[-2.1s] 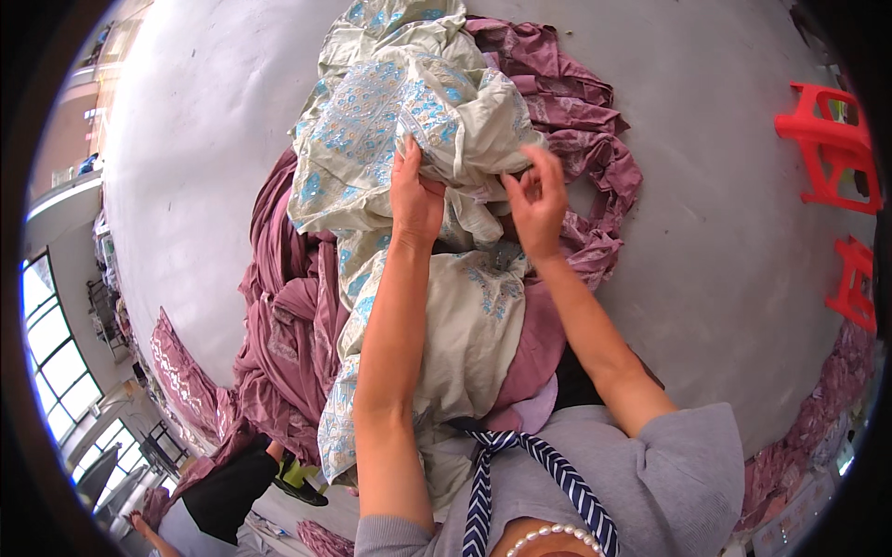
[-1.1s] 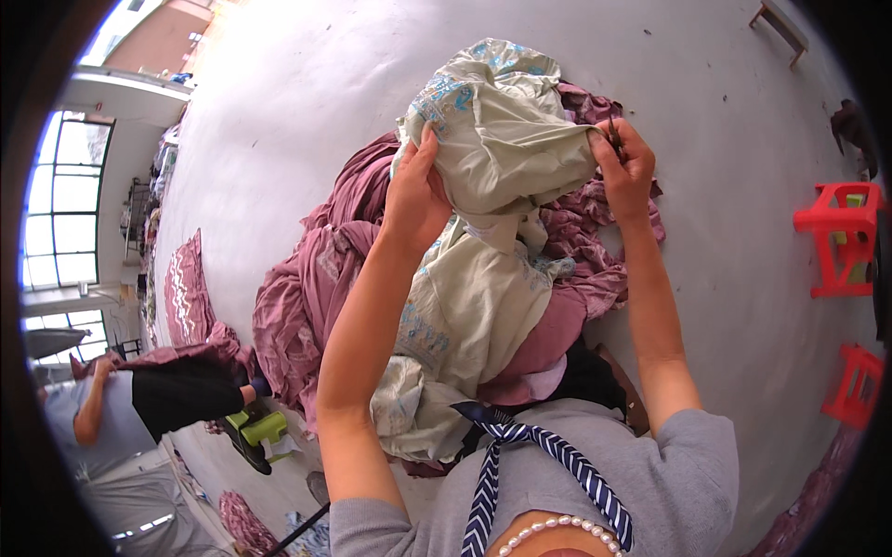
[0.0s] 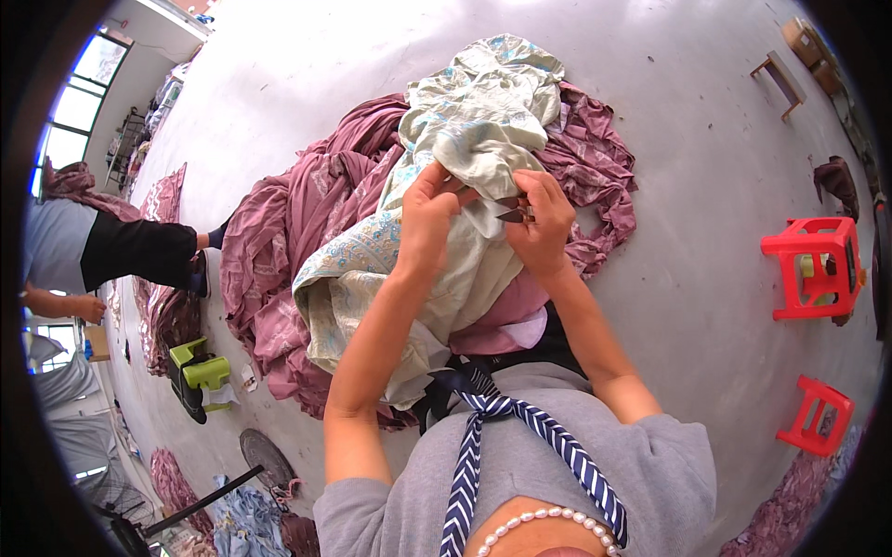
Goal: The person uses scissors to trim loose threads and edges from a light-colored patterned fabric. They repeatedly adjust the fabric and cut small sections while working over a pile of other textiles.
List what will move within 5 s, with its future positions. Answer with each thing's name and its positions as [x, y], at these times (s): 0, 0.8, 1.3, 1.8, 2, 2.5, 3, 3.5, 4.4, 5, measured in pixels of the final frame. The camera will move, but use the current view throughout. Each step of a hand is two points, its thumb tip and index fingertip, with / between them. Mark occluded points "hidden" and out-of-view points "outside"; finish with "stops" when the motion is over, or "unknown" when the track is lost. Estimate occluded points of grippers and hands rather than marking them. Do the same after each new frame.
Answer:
pale green fabric with blue embroidery: [453, 216] [470, 221] [455, 247] [453, 238] [459, 234] [458, 229] [443, 236] [426, 237] [465, 245] [484, 239]
thread snips with orange handles: [520, 209] [623, 109] [549, 98] [540, 106] [536, 120] [565, 150] [553, 169] [568, 242] [620, 219] [656, 270]
left hand: [466, 193]/[464, 149] [452, 141]/[473, 156] [475, 233]/[482, 209] [472, 169]/[491, 176] [471, 158]/[492, 161] [465, 163]/[489, 163] [458, 176]/[448, 167] [509, 263]/[510, 257] [556, 300]/[558, 292] [568, 290]/[571, 282]
right hand: [514, 203]/[515, 173] [595, 129]/[571, 122] [511, 130]/[521, 131] [508, 137]/[522, 146] [512, 147]/[526, 149] [549, 176]/[542, 156] [533, 200]/[519, 196] [543, 262]/[530, 248] [601, 224]/[592, 222] [672, 256]/[636, 278]

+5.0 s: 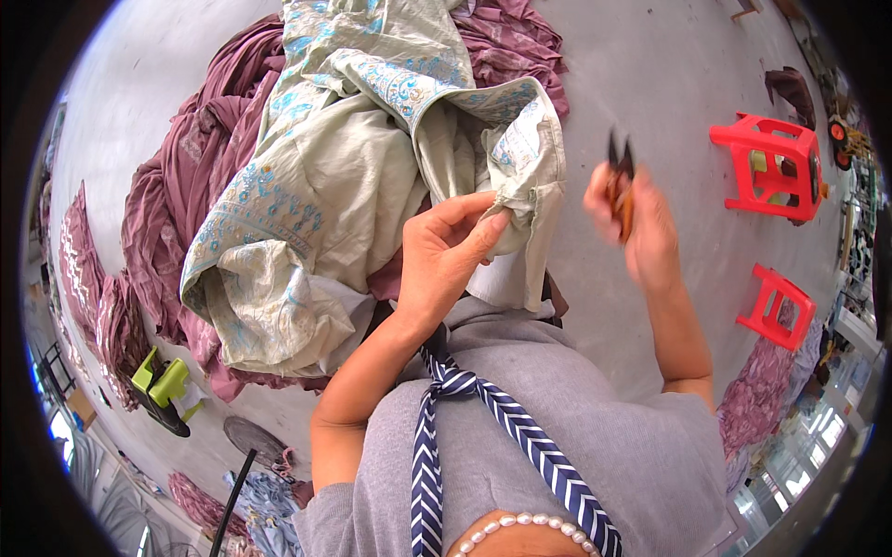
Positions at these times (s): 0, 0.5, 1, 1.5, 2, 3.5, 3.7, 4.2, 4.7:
thread snips with orange handles: [622, 184] [549, 242] [548, 238] [547, 240] [547, 240] [527, 218] [525, 221] [527, 240] [563, 214]
left hand: [503, 216]/[504, 201] [510, 220]/[506, 198] [504, 223]/[500, 198] [501, 223]/[500, 199] [500, 223]/[501, 199] [493, 227]/[500, 208] [507, 240]/[509, 221] [505, 236]/[511, 220] [509, 237]/[511, 233]
right hand: [644, 167]/[593, 192] [564, 219]/[550, 272] [560, 216]/[546, 268] [558, 218]/[546, 270] [560, 218]/[547, 271] [534, 230]/[540, 255] [534, 236]/[538, 242] [542, 232]/[540, 210] [537, 224]/[539, 230]

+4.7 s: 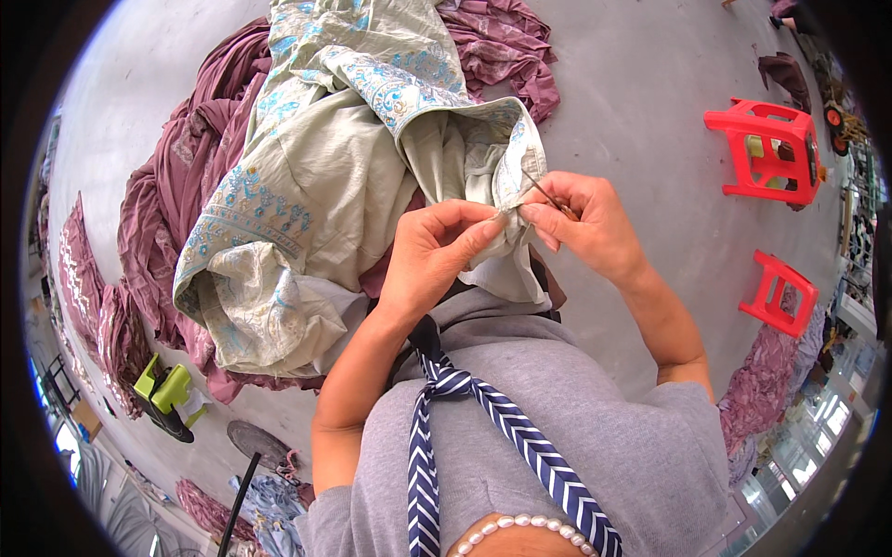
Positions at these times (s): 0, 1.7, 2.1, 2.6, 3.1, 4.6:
thread snips with orange handles: [553, 199] [540, 244] [572, 214] [554, 216] [565, 198] [552, 227]
left hand: [497, 225]/[500, 221] [508, 238]/[507, 228] [498, 227]/[497, 222] [516, 239]/[516, 228] [513, 230]/[514, 222] [509, 235]/[511, 220]
right hand: [527, 210]/[529, 217] [537, 241]/[535, 223] [552, 225]/[554, 200] [539, 221]/[539, 214] [573, 196]/[552, 219] [554, 244]/[567, 233]

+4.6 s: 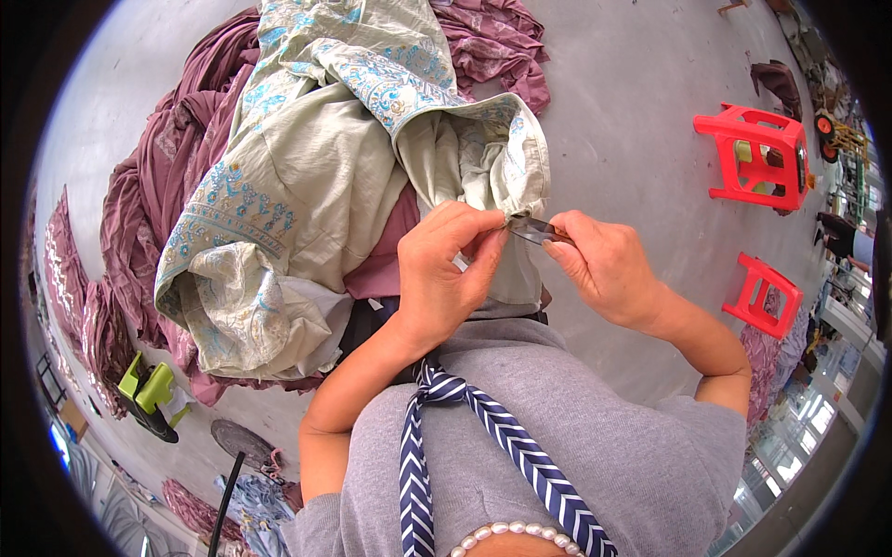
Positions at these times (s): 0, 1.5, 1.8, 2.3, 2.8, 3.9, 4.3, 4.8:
pale green fabric with blue embroidery: [351, 160] [357, 166] [356, 165] [351, 164] [331, 171] [337, 128] [321, 121] [321, 117]
thread snips with orange handles: [544, 231] [566, 203] [575, 237] [546, 172] [539, 123] [540, 65] [597, 124] [494, 228]
left hand: [499, 239]/[502, 223] [512, 248]/[513, 241] [515, 251]/[515, 246] [499, 253]/[493, 247] [461, 235]/[454, 229] [449, 144]/[458, 136] [422, 110]/[434, 104] [408, 126]/[425, 130]
right hand: [545, 249]/[558, 238] [537, 227]/[541, 233] [537, 232]/[543, 239] [511, 176]/[514, 182] [504, 120]/[501, 135] [521, 108]/[505, 93] [535, 126]/[552, 88] [502, 183]/[504, 178]

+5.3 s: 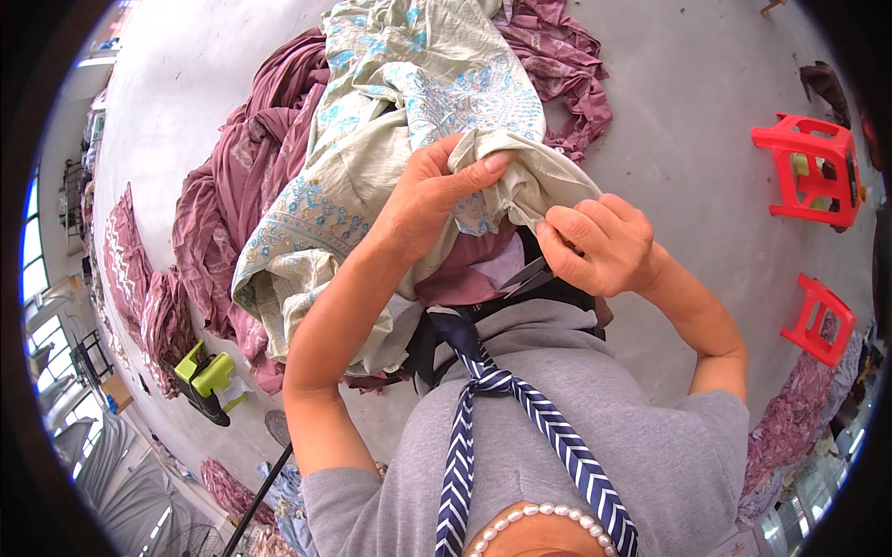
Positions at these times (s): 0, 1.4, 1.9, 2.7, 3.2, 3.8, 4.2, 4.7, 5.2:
pale green fabric with blue embroidery: [397, 160] [377, 175] [384, 169] [384, 171] [388, 172] [400, 169] stops
thread snips with orange handles: [537, 274] [531, 276] [546, 194] [548, 195] [577, 176] [576, 221] stops
left hand: [498, 160]/[506, 147] [475, 203]/[485, 206] [496, 184]/[504, 188] [511, 210]/[515, 204] [512, 209]/[518, 208] [529, 205]/[531, 197] stops
right hand: [557, 232]/[550, 233] [513, 241]/[517, 215] [536, 203]/[538, 182] [543, 202]/[547, 184] [557, 179]/[551, 176] [587, 199]/[574, 251] unknown

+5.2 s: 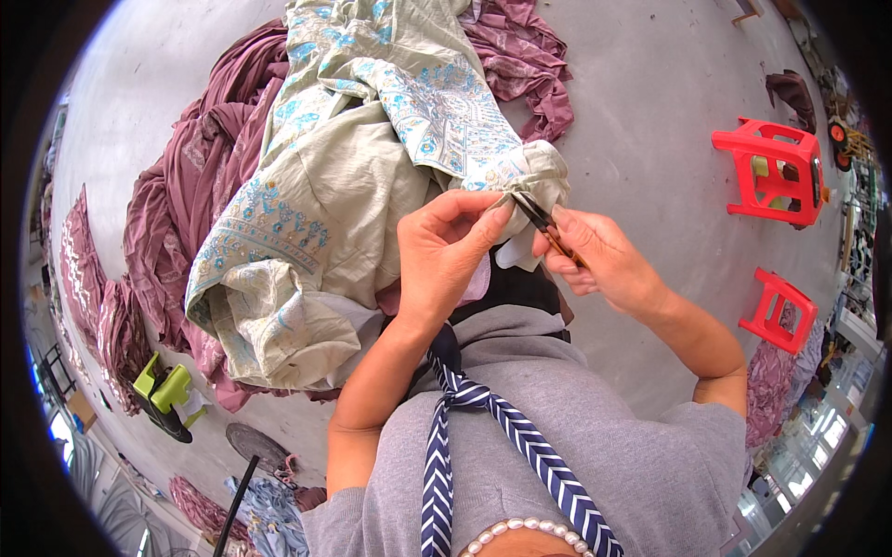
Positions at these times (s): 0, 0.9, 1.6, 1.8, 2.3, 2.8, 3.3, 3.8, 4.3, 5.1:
thread snips with orange handles: [548, 228] [542, 233] [542, 232] [542, 234] [533, 224] [563, 213] [579, 205] [570, 210] [571, 202] [564, 242]
left hand: [505, 213]/[505, 202] [500, 215]/[497, 204] [500, 220]/[497, 210] [497, 220]/[495, 210] [497, 225]/[495, 213] [504, 228]/[498, 222] [504, 230]/[498, 228] [514, 227]/[516, 227] [517, 235]/[520, 237] [515, 229]/[516, 229]
right hand: [558, 208]/[543, 255] [555, 217]/[540, 265] [553, 215]/[541, 263] [554, 216]/[544, 264] [543, 225]/[544, 259] [545, 230]/[546, 217] [551, 203]/[554, 201] [545, 214]/[548, 211] [544, 215]/[547, 215] [576, 224]/[563, 268]

